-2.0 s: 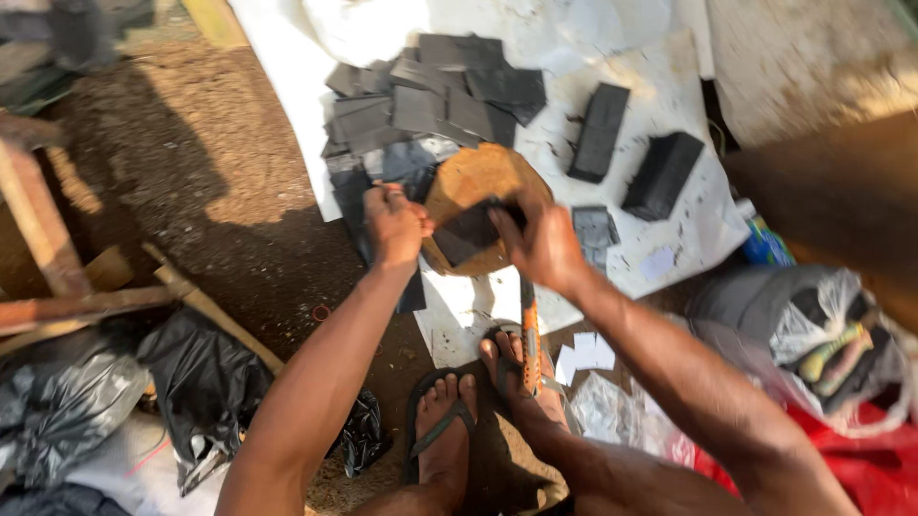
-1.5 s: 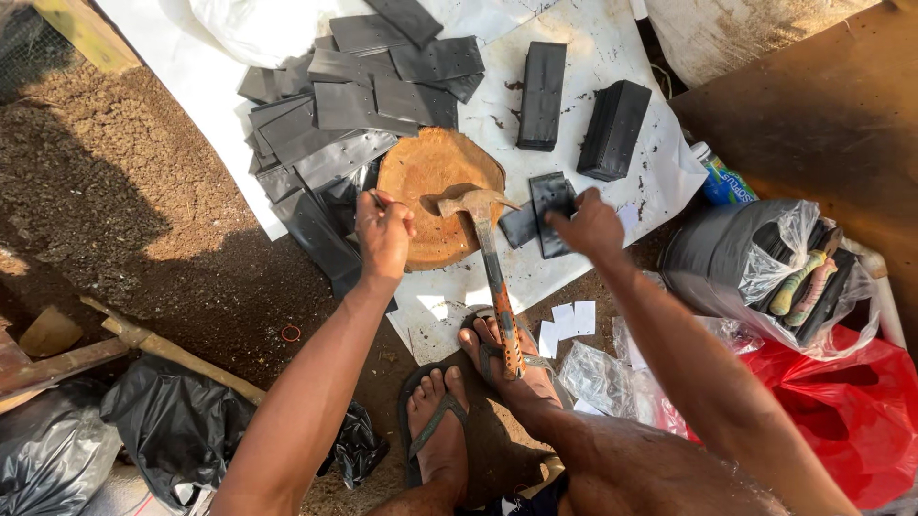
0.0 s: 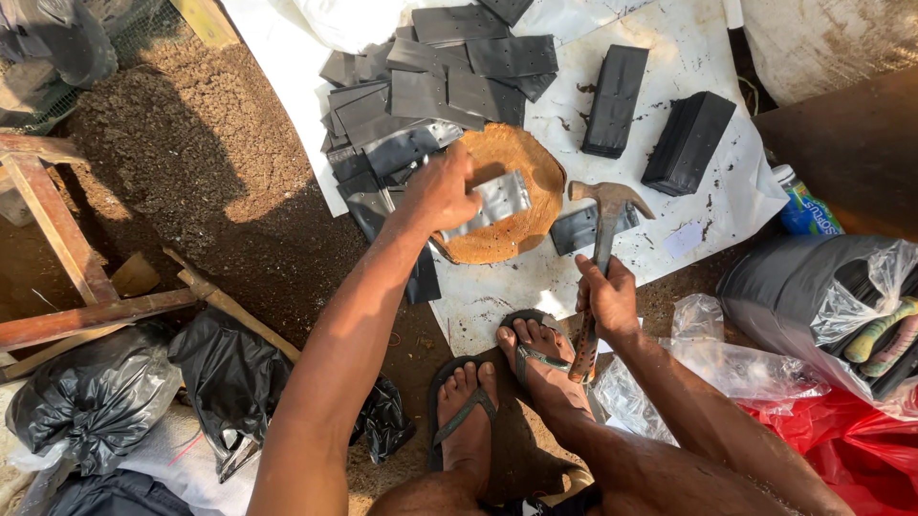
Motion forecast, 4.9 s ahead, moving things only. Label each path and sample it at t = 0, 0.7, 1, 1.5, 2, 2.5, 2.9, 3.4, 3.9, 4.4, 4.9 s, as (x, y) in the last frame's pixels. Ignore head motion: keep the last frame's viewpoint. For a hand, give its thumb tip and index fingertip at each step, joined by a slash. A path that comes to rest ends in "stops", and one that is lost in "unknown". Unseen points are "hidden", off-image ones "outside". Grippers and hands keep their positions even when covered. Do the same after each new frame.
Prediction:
claw hammer with orange grip: (600, 261) (607, 262) (606, 264) (605, 262) (591, 227) (598, 210) (576, 229) (586, 231) (534, 289) (534, 304) (534, 304)
folded black plastic bag: (485, 204) (493, 189) (492, 192) (484, 192) (483, 201) (481, 201) (481, 205) (480, 202) (463, 181) (497, 235) (494, 219)
thin metal punch: hidden (505, 176) (504, 178) (508, 171) (513, 180) (513, 177) (512, 177) (512, 177) (444, 154) (503, 193) hidden
left hand: (470, 192)/(457, 168) (504, 175)/(509, 165) (504, 177)/(507, 168) (509, 176)/(511, 170) (506, 195)/(514, 187) (510, 191)/(512, 185) (503, 196)/(512, 191) (505, 195)/(511, 183) (437, 147)/(451, 155) (509, 202)/(511, 222) (418, 184)/(427, 185)
right hand: (580, 260)/(586, 273) (588, 262)/(592, 272) (588, 263)/(592, 274) (587, 265)/(592, 273) (585, 245)/(592, 243) (603, 230)/(611, 224) (579, 241)/(596, 245) (580, 241)/(589, 256) (516, 282)/(522, 303) (497, 250)/(504, 234) (513, 195)/(525, 185)

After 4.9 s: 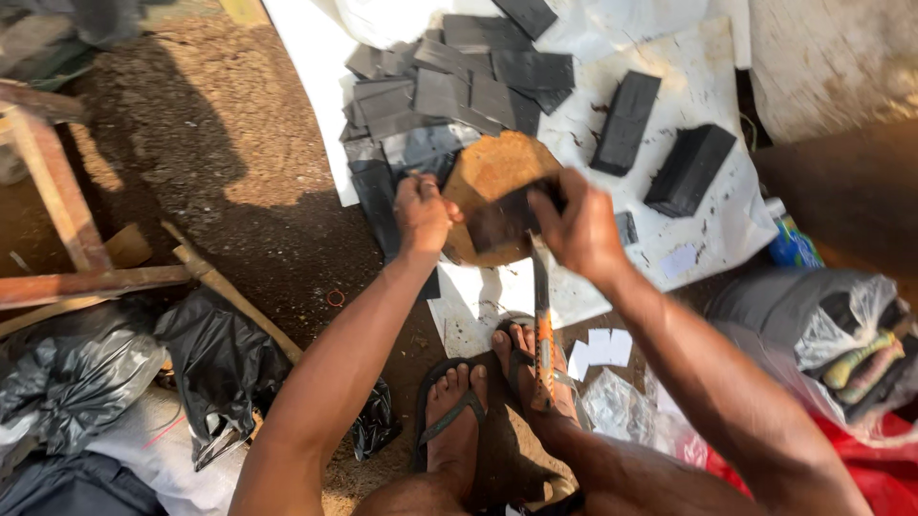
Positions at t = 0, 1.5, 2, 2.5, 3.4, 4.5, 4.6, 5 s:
claw hammer with orange grip: (542, 304) (542, 304) (551, 295) (601, 284) (623, 283) (602, 230) (594, 227) (662, 236)
folded black plastic bag: (509, 219) (506, 82) stops
folded black plastic bag: (624, 229) (547, 195) (499, 197) (504, 194) (509, 188) (492, 194) stops
thin metal punch: hidden hidden (440, 167) (478, 153) (512, 170) hidden hidden (526, 181)
left hand: (429, 181)/(438, 183) (516, 196)/(481, 179) (477, 206)/(453, 190) (491, 164)/(494, 157) (519, 170)/(521, 163) (513, 191)/(531, 169) stops
right hand: (531, 197)/(543, 188) (585, 184)/(587, 165) (537, 274)/(551, 282) (578, 275)/(588, 288) (600, 273)/(609, 286) (591, 237)/(605, 243) (581, 234)/(602, 241) (636, 228)/(637, 223)

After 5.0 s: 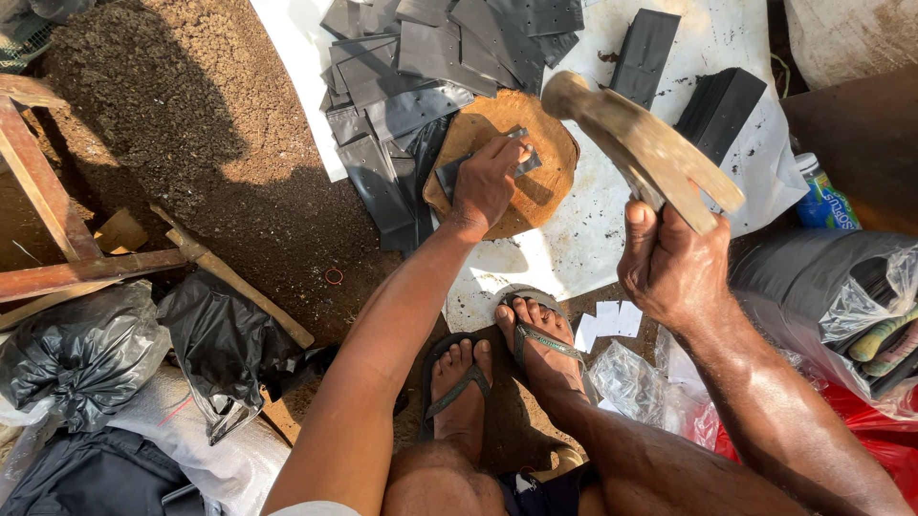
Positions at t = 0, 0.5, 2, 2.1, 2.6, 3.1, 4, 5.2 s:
claw hammer with orange grip: (657, 208) (619, 193) (611, 271) stops
folded black plastic bag: (488, 163) (487, 164) (520, 162) (527, 134) outside stops
thin metal punch: (525, 148) hidden hidden (434, 164) (560, 195) (690, 227) stops
thick stack of black plastic bags: (720, 115) (720, 115) (720, 115) (720, 115) (720, 115) (720, 115) (724, 126) (494, 156)
left hand: (514, 159)/(526, 139) (500, 143)/(508, 133) (446, 164)/(448, 162) (450, 166)/(453, 166) (574, 224)/(563, 210) (564, 229)/(557, 220) (543, 224)/(536, 214) (521, 168)/(528, 160)
right hand: (631, 199)/(633, 193) (609, 201)/(622, 207) (543, 148)/(562, 132) (567, 111)/(603, 83) (610, 226)/(606, 204) (722, 135)/(772, 142) (731, 152)/(714, 147) (544, 192)/(542, 154)

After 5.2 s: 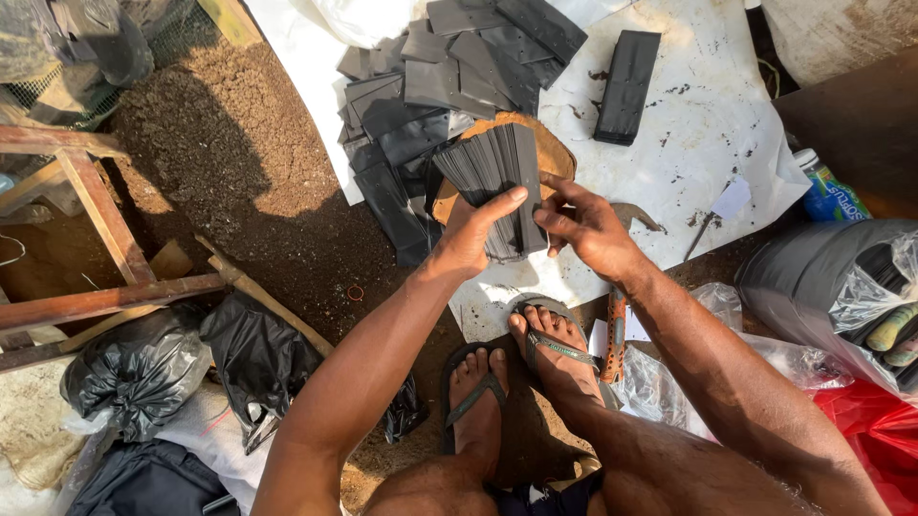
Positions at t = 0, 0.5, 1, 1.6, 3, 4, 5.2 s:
thick stack of black plastic bags: (495, 183) (500, 189) (497, 190) (498, 189) (523, 185) (518, 183) (511, 184)
left hand: (515, 194)/(522, 185) (526, 201)/(526, 189) (527, 202)/(526, 194) (528, 202)/(525, 193) (539, 201)/(536, 187) (551, 196)/(550, 191) (545, 196)/(544, 190)
right hand: (539, 214)/(538, 179) (534, 226)/(531, 201) (535, 233)/(532, 203) (541, 230)/(533, 198) (694, 180)/(697, 169) (561, 213)/(559, 202) (556, 215)/(558, 204)

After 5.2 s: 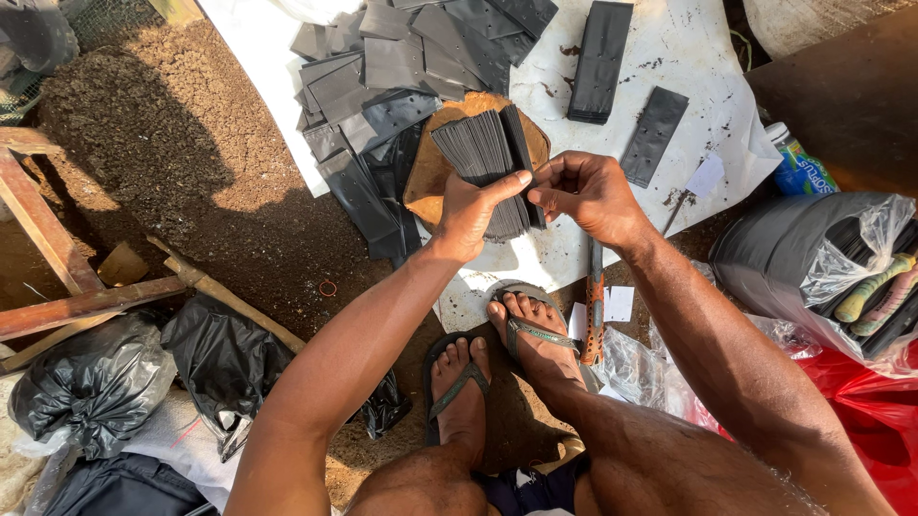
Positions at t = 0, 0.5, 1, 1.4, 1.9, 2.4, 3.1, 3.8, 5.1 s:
thick stack of black plastic bags: (485, 168) (485, 171) (483, 174) (480, 169) (479, 170) (480, 172) (482, 173) (484, 174) (506, 167)
folded black plastic bag: (522, 161) (564, 151) (688, 144) (648, 126) stops
folded black plastic bag: hidden hidden hidden hidden (525, 158) (525, 164) (518, 160) (519, 165) (664, 134)
left hand: (521, 178)/(520, 171) (514, 183)/(512, 172) (506, 182)/(512, 169) (513, 172)/(509, 169) (514, 178)/(511, 168) (517, 176)/(516, 171) (519, 177)/(518, 174) (515, 182)/(511, 174) (525, 185)/(537, 161)
right hand: (534, 197)/(535, 185) (546, 189)/(553, 188) (686, 157)/(679, 146) (608, 163)/(614, 145) (531, 195)/(526, 175) (526, 203)/(531, 195) (521, 212)/(525, 197) (527, 212)/(529, 199) (665, 161)/(679, 150)

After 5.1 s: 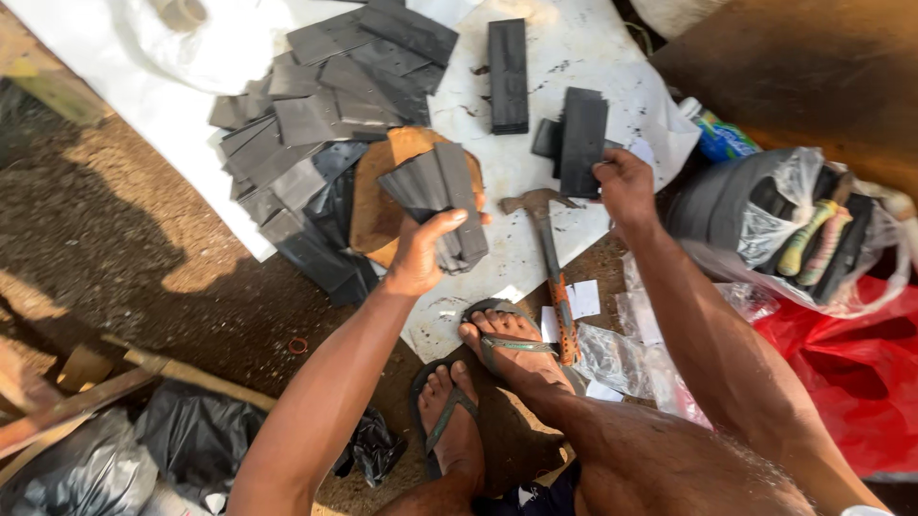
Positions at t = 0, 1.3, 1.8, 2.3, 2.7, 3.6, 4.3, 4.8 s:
thick stack of black plastic bags: (436, 202) (428, 208) (429, 207) (429, 206) (436, 204) (436, 197) (439, 208) (455, 207)
folded black plastic bag: (581, 142) (562, 138) stops
left hand: (457, 217)/(465, 191) (442, 202)/(448, 201) (448, 202)/(450, 201) (452, 210)/(453, 207) (465, 243)/(441, 190) (466, 247)/(424, 177) (443, 218)/(436, 204) (463, 216)/(435, 197)
right hand: (590, 165)/(601, 152) (534, 181)/(530, 164) (467, 230)/(470, 226) (470, 226)/(467, 225) (472, 221)/(470, 223) (471, 232)/(472, 213) (464, 228)/(469, 224) (470, 230)/(475, 230)

